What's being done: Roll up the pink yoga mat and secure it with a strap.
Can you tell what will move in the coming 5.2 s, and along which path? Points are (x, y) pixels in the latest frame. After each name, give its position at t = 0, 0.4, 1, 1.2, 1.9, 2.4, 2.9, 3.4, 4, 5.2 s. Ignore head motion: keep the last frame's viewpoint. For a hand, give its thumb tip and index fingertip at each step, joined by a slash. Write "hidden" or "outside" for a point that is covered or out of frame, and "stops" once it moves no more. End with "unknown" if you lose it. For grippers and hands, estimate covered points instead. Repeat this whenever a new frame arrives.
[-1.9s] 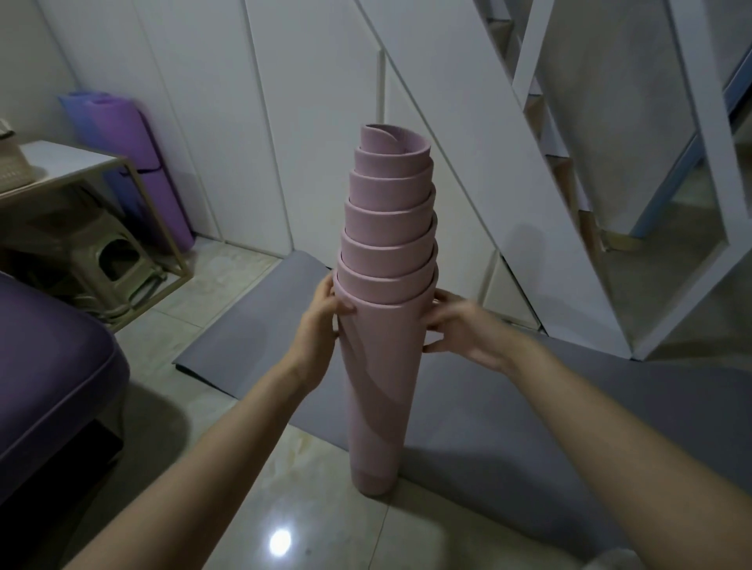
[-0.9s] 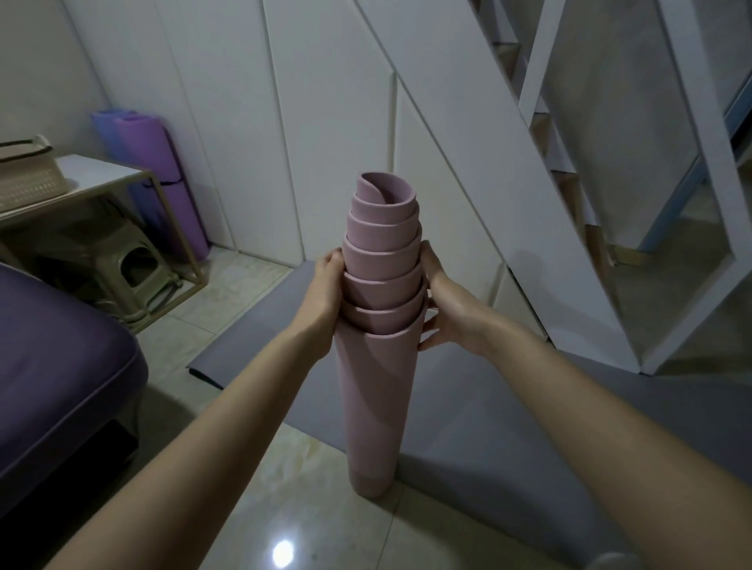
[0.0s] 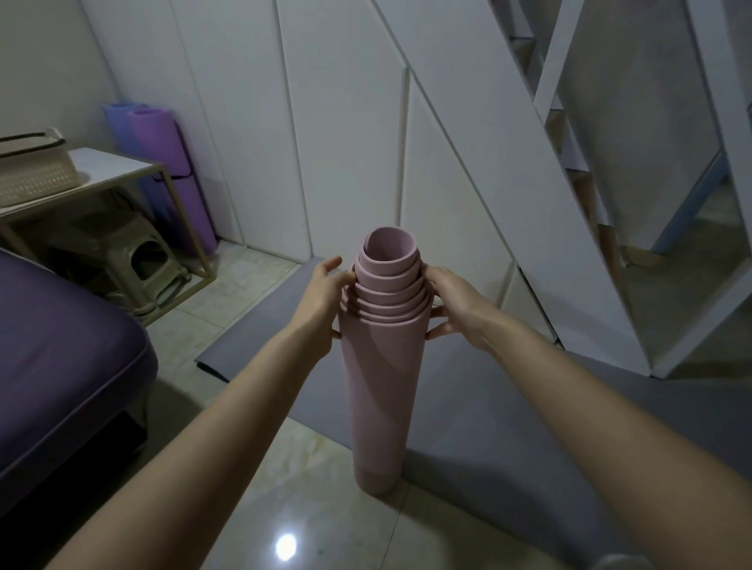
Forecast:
pink yoga mat: (383, 364) (379, 366) (378, 373) (377, 375) (376, 377) (380, 379) (376, 377) (339, 379) (268, 396) (162, 315)
left hand: (355, 275)/(351, 260) (354, 239)/(344, 231) (359, 258)/(363, 244) (362, 279)/(355, 247) (366, 280)/(347, 259) (360, 278)/(367, 278) (382, 288)/(364, 277) (338, 284)/(331, 257) (264, 300)/(262, 272) (133, 284)/(101, 285)
right hand: (415, 261)/(395, 284) (398, 236)/(385, 264) (391, 256)/(392, 234) (394, 275)/(393, 248) (392, 277)/(401, 255) (393, 291)/(381, 286) (398, 260)/(392, 271) (364, 259)/(370, 276) (293, 282)/(299, 296) (163, 278)/(174, 252)

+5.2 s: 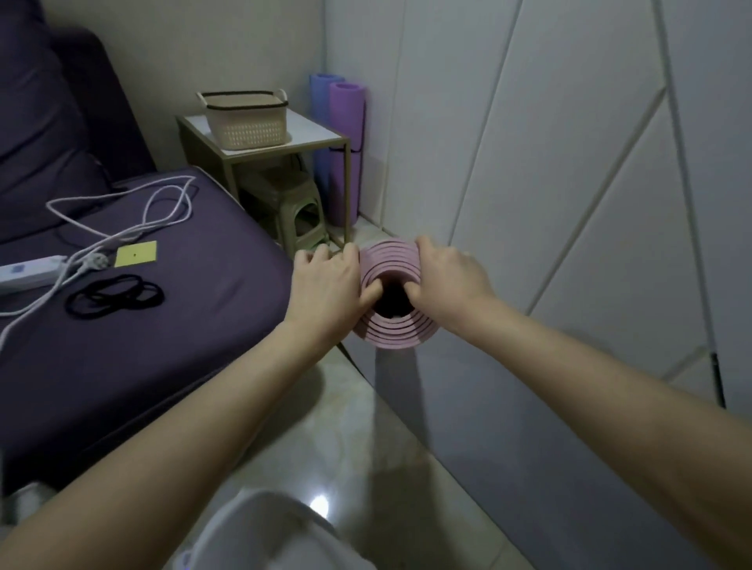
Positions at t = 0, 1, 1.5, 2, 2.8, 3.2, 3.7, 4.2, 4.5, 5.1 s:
pink yoga mat: (394, 308) (301, 323) (288, 315) (290, 319) (359, 323) (344, 344) (350, 345) (341, 349) (338, 350) (339, 338)
black elastic strap: (123, 299) (123, 299) (123, 299) (165, 309) (300, 244) (331, 234) (353, 240) (346, 238) (363, 255) (354, 252)
left hand: (382, 272)/(350, 262) (213, 339)/(213, 318) (180, 317)/(172, 292) (189, 317)/(184, 314) (310, 236)/(309, 246) (344, 241)/(337, 239) (363, 263)/(357, 236) (352, 270)/(353, 247) (343, 267)/(343, 248) (337, 245)/(316, 240)
right hand: (407, 273)/(420, 250) (306, 301)/(306, 282) (285, 289)/(286, 273) (290, 293)/(287, 281) (380, 264)/(392, 247) (363, 264)/(379, 266) (401, 244)/(379, 221) (352, 216)/(363, 247) (384, 232)/(396, 275) (356, 301)/(381, 287)

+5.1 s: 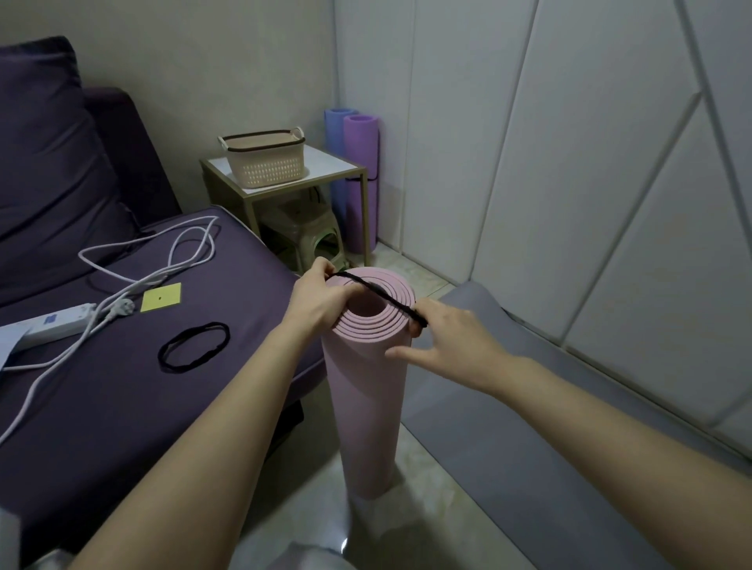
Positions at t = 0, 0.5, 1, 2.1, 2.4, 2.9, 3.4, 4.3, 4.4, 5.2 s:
pink yoga mat: (368, 383) (371, 377) (374, 375) (378, 379) (375, 380) (366, 379) (362, 379) (379, 381) (383, 379) (375, 373)
black elastic strap: (380, 291) (381, 288) (368, 278) (379, 297) (380, 317) (368, 322) (367, 328) (388, 338) (392, 336) (385, 333)
left hand: (362, 283)/(339, 278) (362, 276)/(344, 271) (323, 263)/(328, 272) (356, 317)/(355, 309) (346, 337)/(344, 336) (336, 320)/(331, 328) (331, 310)/(336, 321) (356, 318)/(356, 328) (353, 315)/(345, 314) (331, 302)/(323, 285)
right hand: (385, 345)/(412, 328) (382, 332)/(382, 274) (388, 317)/(383, 282) (410, 307)/(397, 275) (406, 312)/(396, 277) (412, 319)/(423, 281) (427, 306)/(426, 300) (438, 310)/(439, 318) (437, 308)/(435, 316) (447, 325)/(434, 324)

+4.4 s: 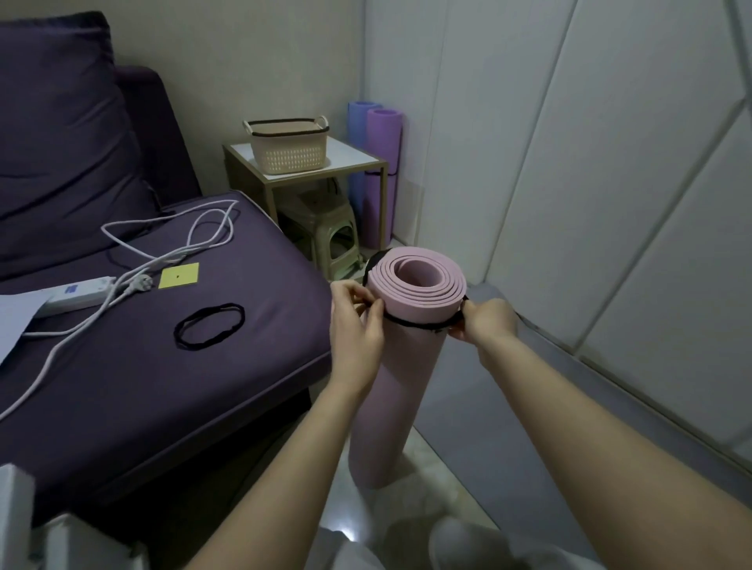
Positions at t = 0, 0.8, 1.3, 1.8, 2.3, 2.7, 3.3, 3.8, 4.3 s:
pink yoga mat: (401, 369) (392, 362) (400, 360) (411, 354) (389, 351) (387, 351) (398, 344) (411, 335) (401, 336)
black elastic strap: (415, 324) (406, 321) (410, 326) (420, 323) (389, 361) (385, 383) (389, 392) (403, 385) (398, 389)
left hand: (375, 301)/(369, 298) (352, 287)/(345, 270) (353, 289)/(368, 271) (378, 295)/(387, 286) (345, 335)/(351, 331) (348, 356)/(353, 351) (354, 374)/(361, 375) (373, 346)/(382, 357) (360, 358)/(366, 379)
right hand: (459, 301)/(456, 310) (467, 320)/(455, 317) (458, 315)/(455, 311) (463, 302)/(460, 305) (430, 336)/(413, 333) (433, 370)/(417, 352) (426, 371)/(413, 365) (433, 373)/(425, 369) (434, 387)/(425, 387)

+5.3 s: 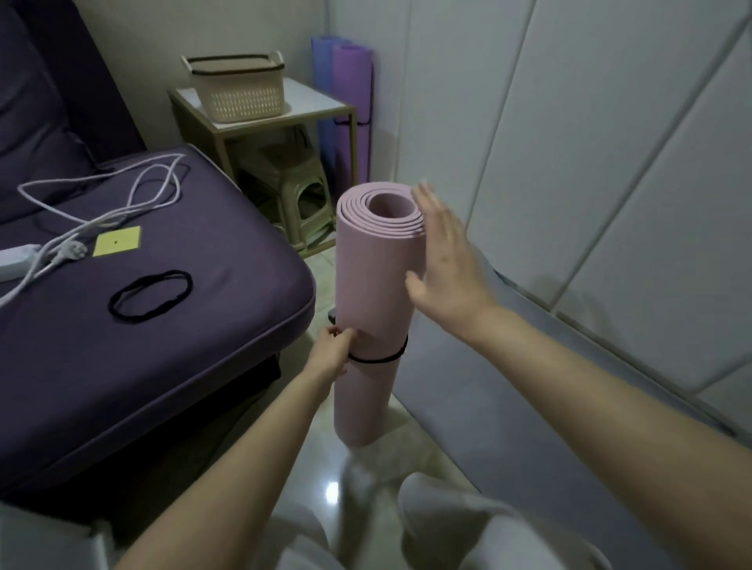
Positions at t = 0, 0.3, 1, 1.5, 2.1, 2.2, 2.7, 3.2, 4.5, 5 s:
pink yoga mat: (372, 315) (379, 324) (363, 309) (365, 298) (350, 222) (346, 227) (339, 216) (327, 216) (390, 164) (383, 158)
black elastic strap: (376, 358) (375, 373) (358, 306) (366, 274) (333, 193) (326, 197) (305, 180) (302, 177) (374, 134) (370, 129)
left hand: (353, 330)/(350, 336) (348, 299)/(342, 276) (275, 301)/(275, 274) (260, 290)/(277, 269) (246, 261)/(258, 251) (238, 251)/(252, 242) (227, 208)/(242, 203) (233, 189)/(245, 190) (330, 104)/(336, 99) (331, 102)/(337, 99)
right hand: (410, 273)/(415, 195) (371, 280)/(376, 235) (322, 203)/(347, 177) (336, 175)/(357, 156) (319, 120)/(335, 104) (313, 127)/(327, 111) (294, 113)/(308, 101) (290, 114)/(300, 102) (381, 86)/(384, 71) (383, 66)/(380, 57)

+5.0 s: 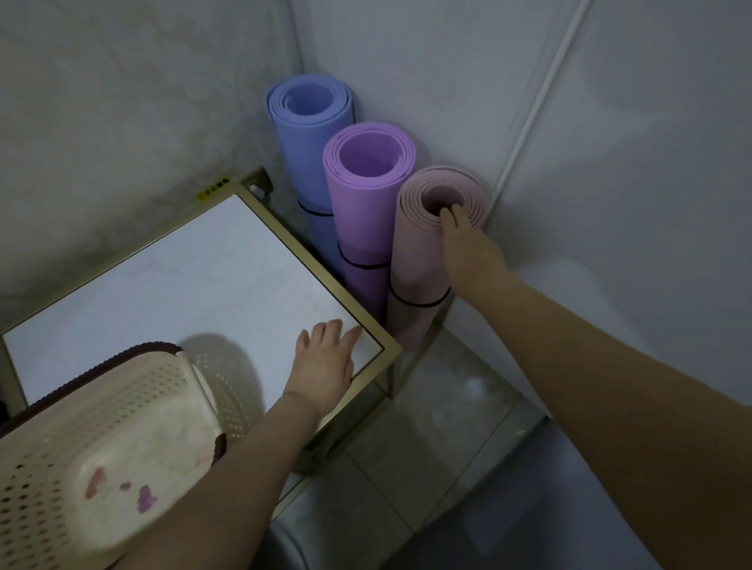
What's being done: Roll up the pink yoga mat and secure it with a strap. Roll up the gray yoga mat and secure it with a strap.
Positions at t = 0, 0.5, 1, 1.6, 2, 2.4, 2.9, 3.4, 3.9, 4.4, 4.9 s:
pink yoga mat: (423, 259) (422, 260) (434, 247) stops
gray yoga mat: (529, 517) (529, 517) (529, 517) (529, 517) (529, 517) (529, 517) (529, 517) (555, 563) (539, 569) outside outside
left hand: (348, 350)/(358, 319) (341, 373)/(353, 335) (298, 481)/(305, 421) outside outside outside outside outside/(421, 541) outside/(454, 562) outside outside
right hand: (460, 243)/(447, 202) (456, 270)/(450, 215) (370, 421)/(343, 378) outside outside outside outside outside outside/(542, 554) outside outside

